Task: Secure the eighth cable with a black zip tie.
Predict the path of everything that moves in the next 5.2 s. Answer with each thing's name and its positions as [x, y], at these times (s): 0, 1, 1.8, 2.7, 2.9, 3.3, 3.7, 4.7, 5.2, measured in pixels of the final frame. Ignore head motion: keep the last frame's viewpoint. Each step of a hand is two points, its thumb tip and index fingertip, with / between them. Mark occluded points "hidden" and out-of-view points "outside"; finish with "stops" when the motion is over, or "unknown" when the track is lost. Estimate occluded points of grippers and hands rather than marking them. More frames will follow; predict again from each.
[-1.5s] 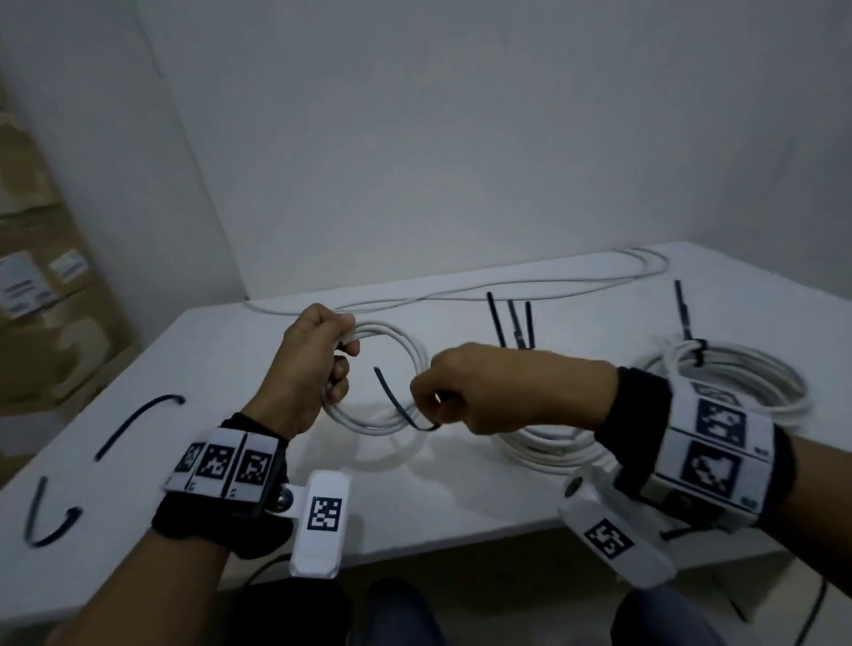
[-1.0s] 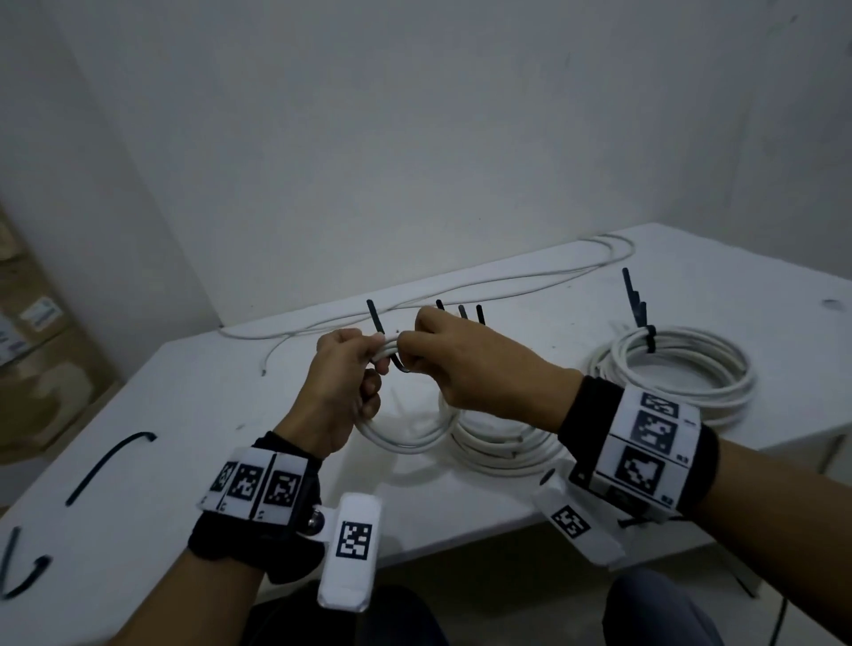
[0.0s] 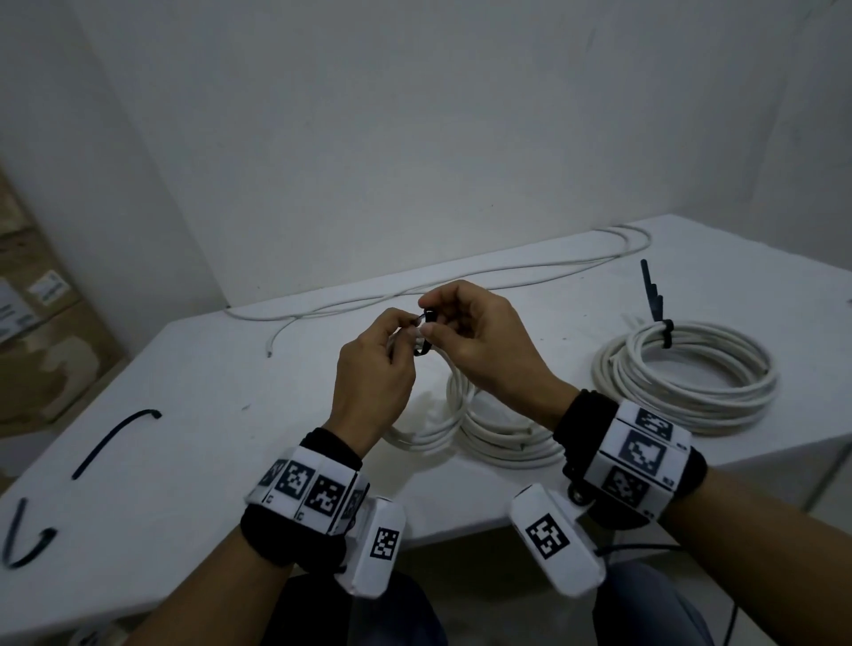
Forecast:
white cable: [423, 400] [435, 396] [437, 397] [460, 395] [465, 403] [456, 362] [471, 363] [491, 351] [505, 381]
black zip tie: [423, 334] [436, 329] [437, 313] [452, 303] [460, 303] [441, 259] [458, 251] [476, 267] [496, 307]
left hand: [407, 323]/[421, 323] [423, 317]/[438, 324] [426, 315]/[430, 268] [444, 305]/[455, 314] [456, 318]/[459, 338] [443, 266]/[439, 294] [468, 271]/[456, 298] [476, 297]/[464, 301] [492, 327]/[484, 330]
right hand: [421, 326]/[419, 305] [431, 322]/[427, 305] [432, 272]/[437, 277] [441, 247]/[446, 255] [449, 240]/[458, 249] [429, 235]/[433, 248] [441, 231]/[456, 249] [511, 310]/[503, 307] [526, 344]/[530, 345]

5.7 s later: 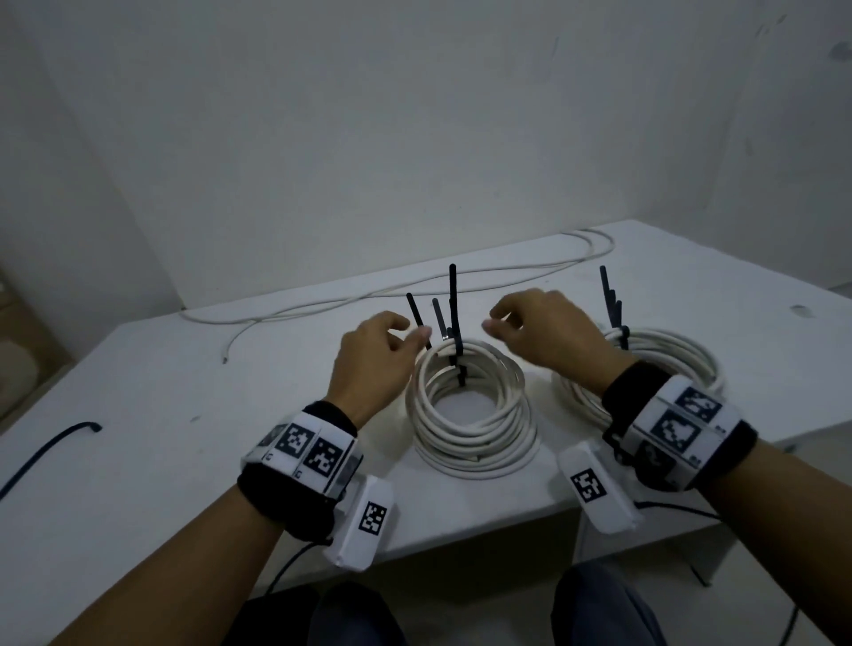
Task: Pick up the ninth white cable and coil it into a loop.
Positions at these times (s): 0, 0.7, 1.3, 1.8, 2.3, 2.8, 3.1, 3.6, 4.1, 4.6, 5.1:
white cable: [426, 280] [417, 268] [426, 183] [443, 103] [411, 134] [366, 235] [374, 233] [389, 261] [369, 258] [363, 270] [344, 302]
left hand: [427, 320]/[413, 323] [385, 274]/[375, 273] [425, 212]/[412, 199] [343, 92]/[354, 118] [329, 148]/[350, 168] [348, 163]/[348, 190] [317, 164]/[324, 181] [311, 251]/[312, 256] [298, 253]/[307, 271] [307, 240]/[337, 241] [307, 234]/[321, 262]
right hand: [480, 323]/[490, 319] [467, 264]/[469, 264] [451, 180]/[453, 182] [532, 183]/[559, 214] [449, 177]/[425, 210] [380, 96]/[390, 120] [357, 160]/[373, 184] [390, 199]/[398, 219] [380, 212]/[387, 227] [384, 197]/[372, 221] [372, 243]/[354, 263]

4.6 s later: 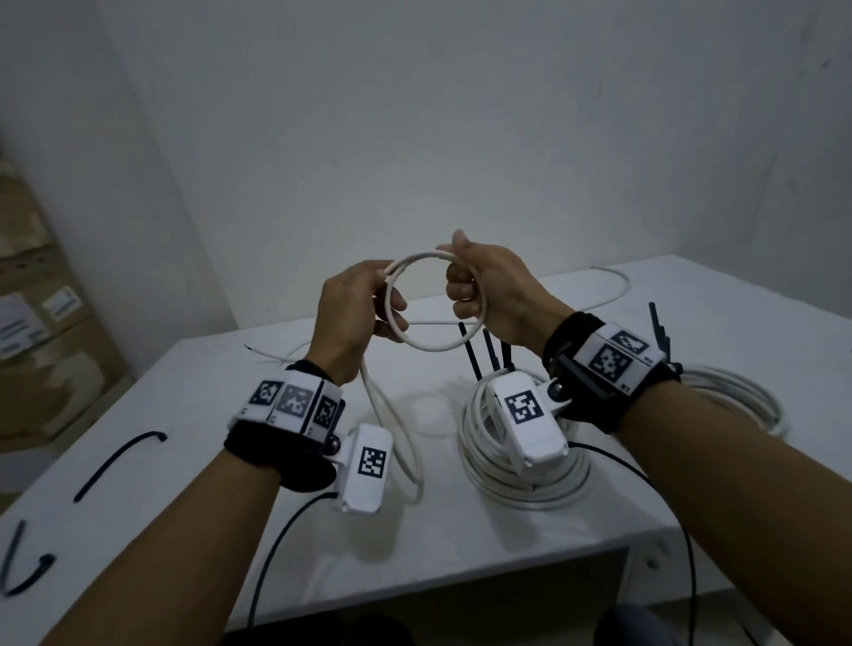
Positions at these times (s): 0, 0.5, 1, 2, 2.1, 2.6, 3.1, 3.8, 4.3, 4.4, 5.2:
white cable: [434, 301] [416, 329] [392, 321] [366, 307] [364, 313] [372, 343] [405, 322] [432, 304] [404, 287] [386, 262] [365, 334]
left hand: [379, 272]/[405, 273] [380, 266]/[391, 292] [359, 265]/[360, 284] [315, 259]/[320, 280] [310, 266]/[313, 286] [323, 294]/[327, 314] [363, 259]/[365, 288] [389, 260]/[423, 274] [369, 225]/[360, 249] [342, 206]/[335, 230] [318, 276]/[301, 298]
right hand: [451, 235]/[439, 256] [438, 276]/[421, 294] [444, 286]/[429, 314] [394, 382]/[401, 402] [407, 387]/[398, 385] [425, 326]/[404, 301] [447, 266]/[425, 265] [461, 246]/[441, 246] [431, 228]/[434, 221] [451, 244]/[455, 265] [410, 282]/[385, 282]

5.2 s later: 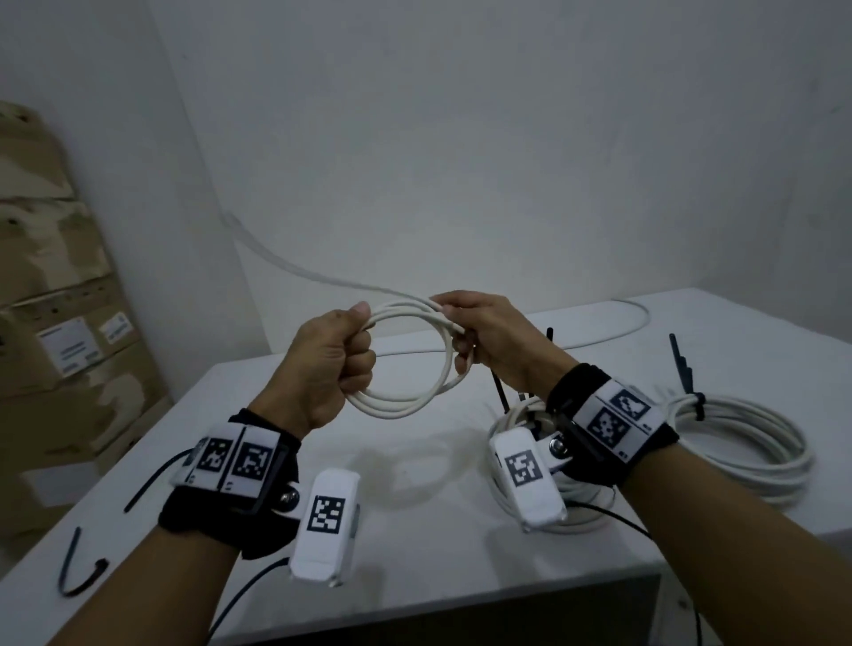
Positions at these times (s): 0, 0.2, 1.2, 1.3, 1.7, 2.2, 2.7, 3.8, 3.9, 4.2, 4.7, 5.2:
white cable: [403, 358] [422, 349] [452, 362] [441, 351] [418, 338] [385, 323] [388, 333] [407, 352] [409, 352] [416, 351] [419, 352] [438, 377]
left hand: [363, 305]/[350, 325] [385, 293]/[381, 312] [426, 305]/[440, 323] [408, 301]/[424, 316] [378, 302]/[398, 311] [339, 297]/[356, 298] [336, 309]/[355, 310] [363, 308]/[378, 316] [365, 308]/[382, 315] [374, 305]/[387, 309] [377, 306]/[392, 310] [419, 304]/[418, 308]
right hand: [444, 311]/[422, 312] [452, 271]/[431, 311] [439, 298]/[446, 327] [443, 292]/[445, 307] [456, 316]/[445, 307] [421, 391]/[418, 407] [390, 423]/[393, 439] [442, 369]/[439, 370] [446, 370]/[443, 370] [450, 371]/[453, 368] [453, 356]/[453, 361] [425, 313]/[433, 338]

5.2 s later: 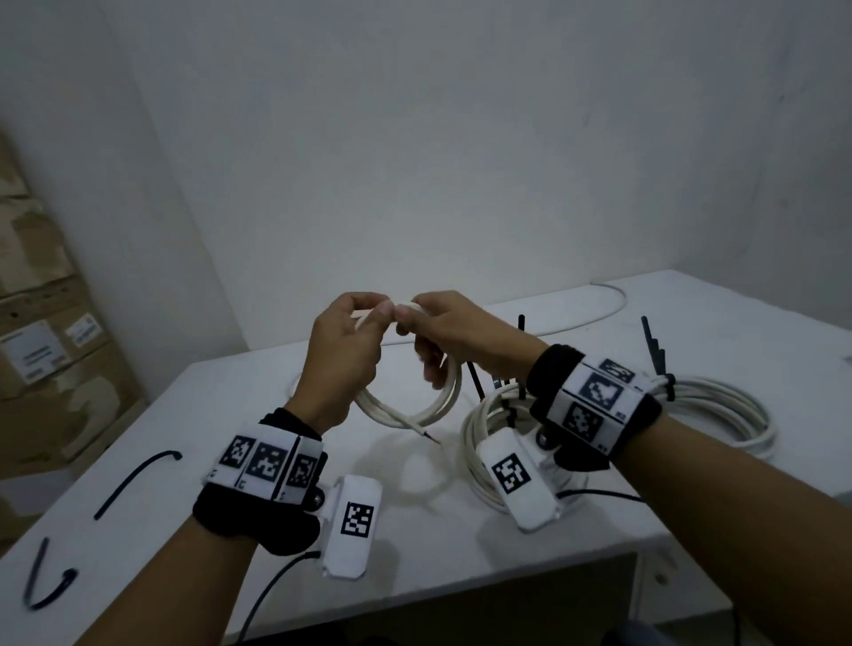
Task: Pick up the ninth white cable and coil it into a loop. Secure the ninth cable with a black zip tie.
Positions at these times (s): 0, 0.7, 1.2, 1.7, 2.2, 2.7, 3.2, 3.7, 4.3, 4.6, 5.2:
white cable: [406, 369] [327, 398] [263, 411] [275, 409] [301, 414] [313, 416] [312, 419] [234, 451] outside [6, 533] [205, 442]
black zip tie: [134, 474] [134, 474] [134, 474] [134, 474] [134, 474] [134, 474] [134, 474] [134, 474] [134, 474] [122, 496] [306, 399]
left hand: [384, 296]/[384, 299] [295, 336]/[308, 368] [208, 364]/[234, 387] [244, 352]/[260, 381] [281, 349]/[287, 379] [295, 351]/[301, 379] [290, 355]/[293, 383] [216, 378]/[232, 410] outside/[4, 500] outside/[16, 492] [189, 379]/[196, 402]
right hand: [389, 305]/[399, 330] [342, 357]/[345, 374] [242, 446]/[279, 436] [285, 450]/[281, 448] [360, 356]/[352, 343] [356, 386]/[359, 391] [347, 394]/[357, 389] [277, 413]/[293, 409] [137, 497]/[113, 502] [127, 489]/[133, 482] [292, 392]/[299, 401]

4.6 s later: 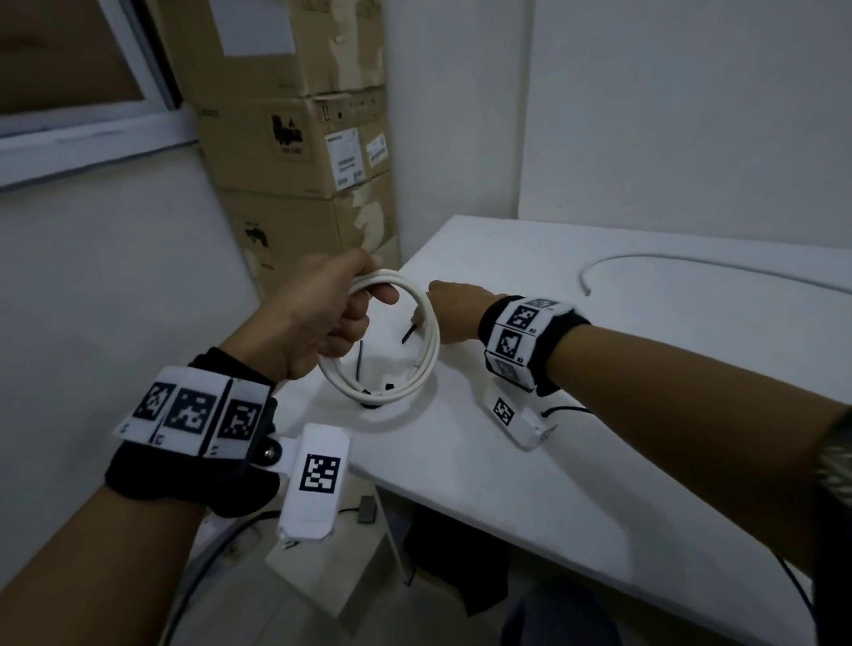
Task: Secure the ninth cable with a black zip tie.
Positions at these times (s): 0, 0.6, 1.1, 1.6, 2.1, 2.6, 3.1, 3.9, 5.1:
white cable: [379, 337] [610, 326] outside outside outside outside outside outside outside
black zip tie: [413, 329] [741, 316] outside outside outside outside outside outside outside
left hand: [378, 257]/[393, 298] [615, 230]/[624, 266] outside outside outside outside outside outside outside
right hand: [425, 325]/[424, 320] [747, 301]/[754, 319] outside outside outside outside outside outside outside

